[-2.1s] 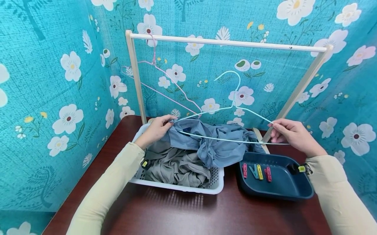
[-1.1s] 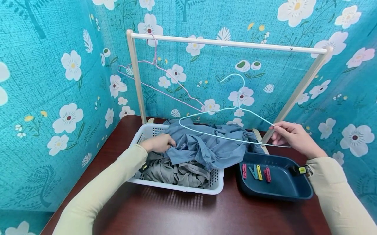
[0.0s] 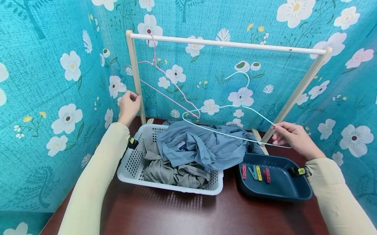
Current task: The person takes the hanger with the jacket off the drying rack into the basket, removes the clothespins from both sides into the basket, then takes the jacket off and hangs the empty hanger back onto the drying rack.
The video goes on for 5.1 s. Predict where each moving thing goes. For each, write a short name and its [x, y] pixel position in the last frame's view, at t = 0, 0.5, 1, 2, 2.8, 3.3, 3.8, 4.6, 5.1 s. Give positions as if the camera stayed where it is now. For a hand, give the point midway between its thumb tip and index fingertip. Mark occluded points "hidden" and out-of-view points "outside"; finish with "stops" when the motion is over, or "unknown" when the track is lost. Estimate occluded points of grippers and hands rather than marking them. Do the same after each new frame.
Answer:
light blue wire hanger: [239, 120] [239, 111] [233, 94] [213, 89] [197, 89] [189, 88] stops
left hand: [141, 96] [145, 94] [145, 95] [145, 94] [145, 94] [145, 94] [145, 95] [169, 125] [181, 129]
right hand: [276, 129] [277, 121] [270, 108] [248, 100] [229, 100] [221, 100] [218, 107] [245, 127] [239, 135]

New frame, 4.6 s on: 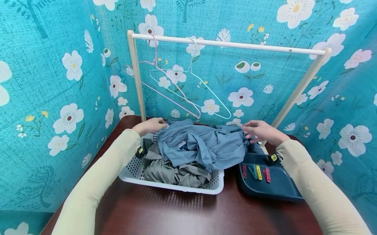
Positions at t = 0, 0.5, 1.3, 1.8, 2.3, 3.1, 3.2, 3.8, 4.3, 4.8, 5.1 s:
left hand: [169, 125] [182, 129] [181, 130] [189, 148] [194, 153] [192, 131] [193, 133] [195, 126] [193, 138] [200, 159] [199, 155]
right hand: [246, 127] [240, 135] [235, 137] [212, 149] [215, 144] [230, 141] [229, 144] [235, 126] [217, 138] [211, 148] [236, 131]

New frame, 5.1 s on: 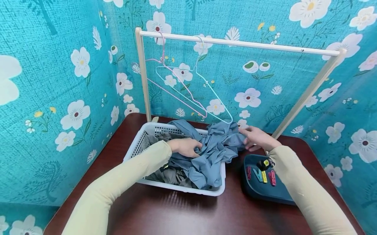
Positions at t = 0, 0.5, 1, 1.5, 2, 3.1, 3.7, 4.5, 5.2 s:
blue-gray jacket: [210, 152] [207, 152] [207, 152] [208, 148] [205, 153] [203, 152] [202, 153] [203, 148] [197, 155]
left hand: [204, 156] [194, 127] [191, 126] [195, 118] [201, 129] [190, 130] [196, 122] [195, 117] [182, 139]
right hand: [242, 132] [240, 132] [238, 137] [237, 122] [213, 141] [230, 132] [228, 142] [233, 127] [211, 139]

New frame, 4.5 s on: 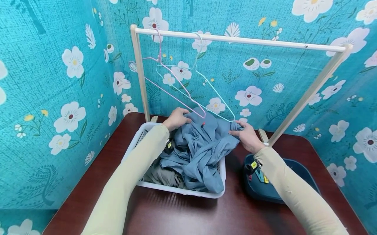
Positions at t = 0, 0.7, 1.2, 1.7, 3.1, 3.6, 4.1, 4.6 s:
blue-gray jacket: [203, 148] [196, 156] [192, 159] [193, 158] [192, 161] [189, 163] [187, 162] [185, 162]
left hand: [194, 117] [181, 140] [183, 151] [181, 131] [172, 139] [182, 148] [181, 140] [177, 153]
right hand: [233, 126] [210, 140] [202, 149] [212, 137] [212, 170] [204, 163] [197, 157] [193, 158]

